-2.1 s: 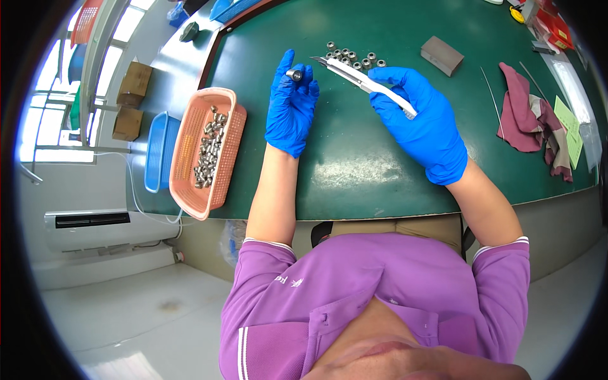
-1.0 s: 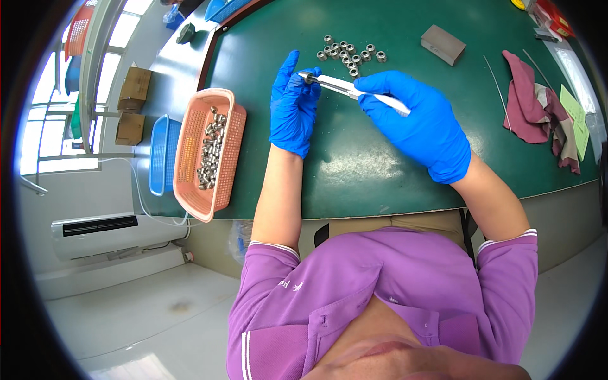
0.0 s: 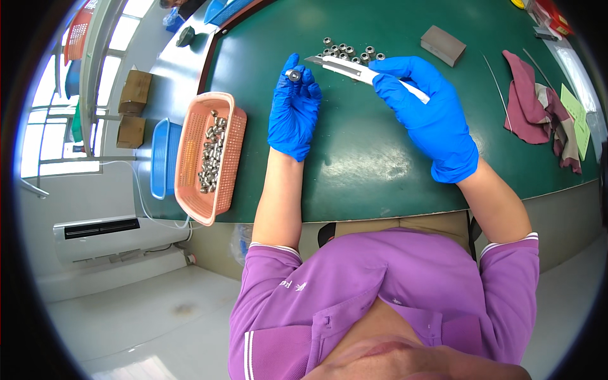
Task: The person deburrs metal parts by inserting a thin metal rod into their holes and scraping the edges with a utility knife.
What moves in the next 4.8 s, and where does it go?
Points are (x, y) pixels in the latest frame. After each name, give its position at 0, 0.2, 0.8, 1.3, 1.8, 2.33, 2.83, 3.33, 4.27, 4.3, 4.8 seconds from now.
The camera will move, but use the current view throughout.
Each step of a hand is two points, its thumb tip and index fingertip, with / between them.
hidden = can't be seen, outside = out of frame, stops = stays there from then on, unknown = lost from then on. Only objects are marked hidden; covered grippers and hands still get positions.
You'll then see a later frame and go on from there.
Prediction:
white utility knife: (366, 75) (367, 75) (355, 94) (353, 97) (358, 93) (357, 95) (371, 68) (375, 62) (389, 43) (393, 44) (409, 17)
small cylindrical metal part: (294, 75) (292, 75) (301, 78) (304, 80) (301, 81) (307, 79) (299, 73) (300, 70) hidden hidden hidden
left hand: (283, 76)/(295, 57) (284, 76)/(293, 57) (291, 78)/(295, 56) (294, 78)/(297, 56) (289, 76)/(300, 60) (291, 78)/(302, 60) (288, 78)/(294, 59) (291, 78)/(293, 59) (207, 182)/(209, 185) (207, 182)/(208, 184) (323, 64)/(310, 49)
right hand: (378, 87)/(375, 76) (380, 86)/(378, 72) (369, 110)/(366, 93) (371, 115)/(360, 95) (370, 113)/(365, 92) (368, 110)/(364, 91) (388, 75)/(382, 65) (393, 70)/(387, 58) (404, 48)/(398, 40) (406, 48)/(400, 41) (424, 35)/(407, 23)

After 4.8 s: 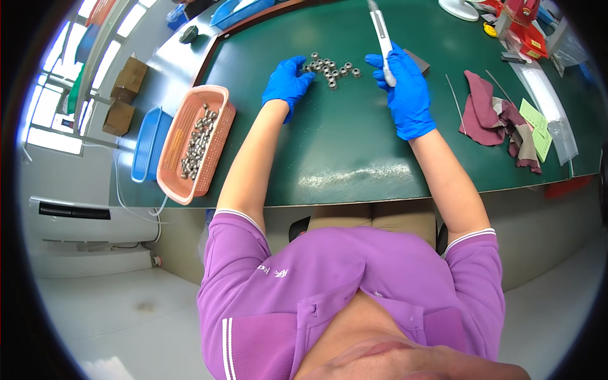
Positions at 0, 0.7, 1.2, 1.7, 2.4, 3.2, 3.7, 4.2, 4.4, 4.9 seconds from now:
white utility knife: (384, 40) (406, 48) (395, 49) (479, 36) (445, 44) (381, 128) (362, 130) (407, 84) (400, 93) (376, 132)
small cylindrical metal part: (307, 68) (301, 75) (306, 79) (309, 81) (322, 87) (331, 91) stops
thin metal rod: (457, 104) (457, 104) (457, 104) (457, 104) (429, 33) (378, 108) (371, 113) (390, 81) (385, 87) (377, 112)
left hand: (310, 75)/(301, 61) (292, 81)/(302, 59) (299, 84)/(302, 65) (301, 83)/(308, 69) (316, 87)/(324, 73) (327, 94)/(331, 81) (329, 97)/(332, 84) (327, 92)/(330, 76) (324, 91)/(331, 78) (322, 93)/(333, 81)
right hand: (393, 55)/(382, 45) (386, 55)/(380, 67) (380, 58)/(372, 73) (456, 39)/(450, 46) (427, 61)/(432, 56) (357, 110)/(352, 103) (355, 115)/(342, 103) (362, 90)/(366, 81) (356, 95)/(361, 84) (354, 109)/(346, 107)

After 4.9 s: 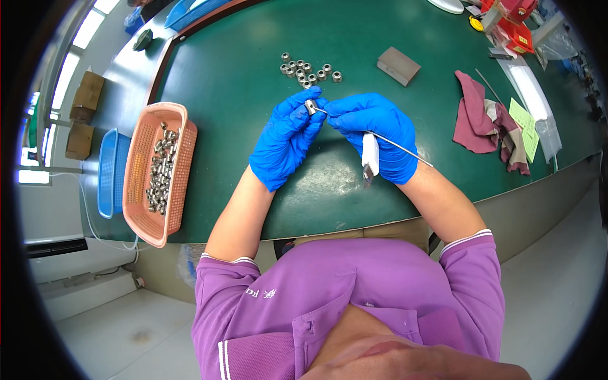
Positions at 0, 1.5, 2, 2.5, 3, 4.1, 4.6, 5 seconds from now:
white utility knife: (371, 155) (363, 115) (393, 114) (369, 148) (340, 152) (379, 61) (287, 110) (279, 127)
small cylindrical metal part: (311, 106) (319, 114) (318, 106) (313, 105) (317, 110) (260, 85) (246, 85) (243, 86)
thin metal rod: (374, 134) (383, 104) (393, 108) (376, 131) (365, 140) (434, 84) stops
left hand: (300, 107)/(312, 90) (315, 115)/(322, 96) (310, 105)/(315, 90) (304, 105)/(314, 89) (311, 109)/(316, 94) (250, 85)/(268, 63) (240, 87)/(252, 60) (236, 89)/(248, 60)
right hand: (343, 128)/(333, 126) (339, 113)/(338, 106) (350, 106)/(349, 97) (343, 130)/(333, 116) (340, 133)/(323, 120) (383, 80)/(384, 68) (307, 132)/(298, 100) (295, 148)/(286, 113)

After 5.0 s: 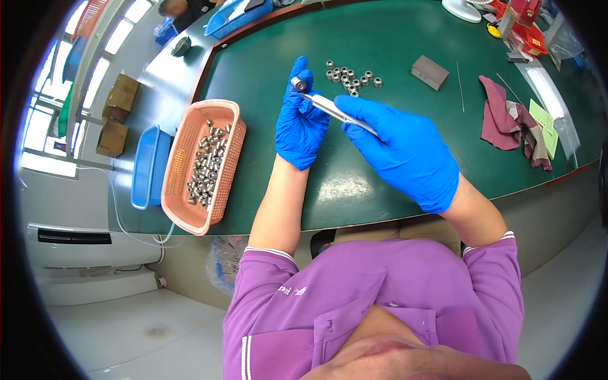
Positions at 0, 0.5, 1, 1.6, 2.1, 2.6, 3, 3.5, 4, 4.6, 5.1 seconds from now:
white utility knife: (340, 114) (346, 104) (332, 98) (335, 95) (330, 94) (362, 78) (387, 58) (366, 93) (352, 99) (364, 102) (353, 99)
small cylindrical metal part: (298, 85) (299, 82) (302, 83) (304, 84) (302, 83) (304, 82) (305, 83) (298, 85) (300, 88) (311, 91) (312, 89)
left hand: (294, 86)/(302, 62) (290, 82)/(305, 63) (292, 83)/(303, 65) (300, 83)/(308, 67) (299, 83)/(307, 66) (300, 87)/(300, 72) (301, 89)/(301, 71) (297, 88)/(298, 65) (296, 87)/(292, 65) (311, 89)/(296, 65) (312, 88)/(302, 67)
right hand: (353, 132)/(346, 102) (363, 121)/(356, 94) (355, 120)/(343, 96) (349, 108)/(342, 94) (349, 120)/(339, 101) (380, 84)/(372, 75) (399, 76)/(393, 64) (383, 110)/(379, 88) (379, 118)/(367, 95) (376, 115)/(370, 97) (374, 118)/(368, 103)

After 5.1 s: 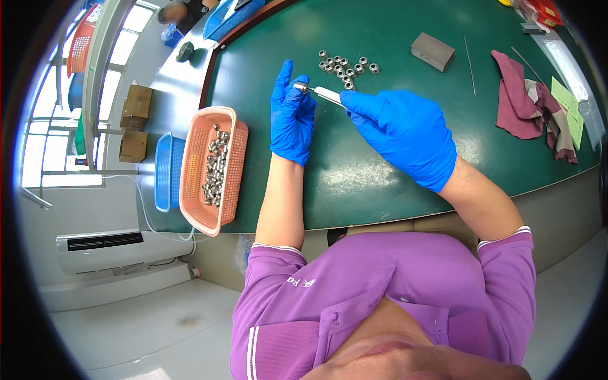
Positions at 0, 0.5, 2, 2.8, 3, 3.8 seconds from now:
white utility knife: (334, 98) (347, 97) (337, 84) (365, 59) stops
small cylindrical metal part: (301, 86) (282, 87) (289, 84) (295, 85) stops
left hand: (298, 87)/(289, 65) (283, 94)/(288, 64) (284, 88)/(284, 68) (287, 94)/(285, 74) (292, 92)/(292, 69) (287, 93)/(292, 68)
right hand: (361, 115)/(352, 100) (358, 111)/(355, 92) (360, 90)/(354, 87) (385, 69)/(369, 63) stops

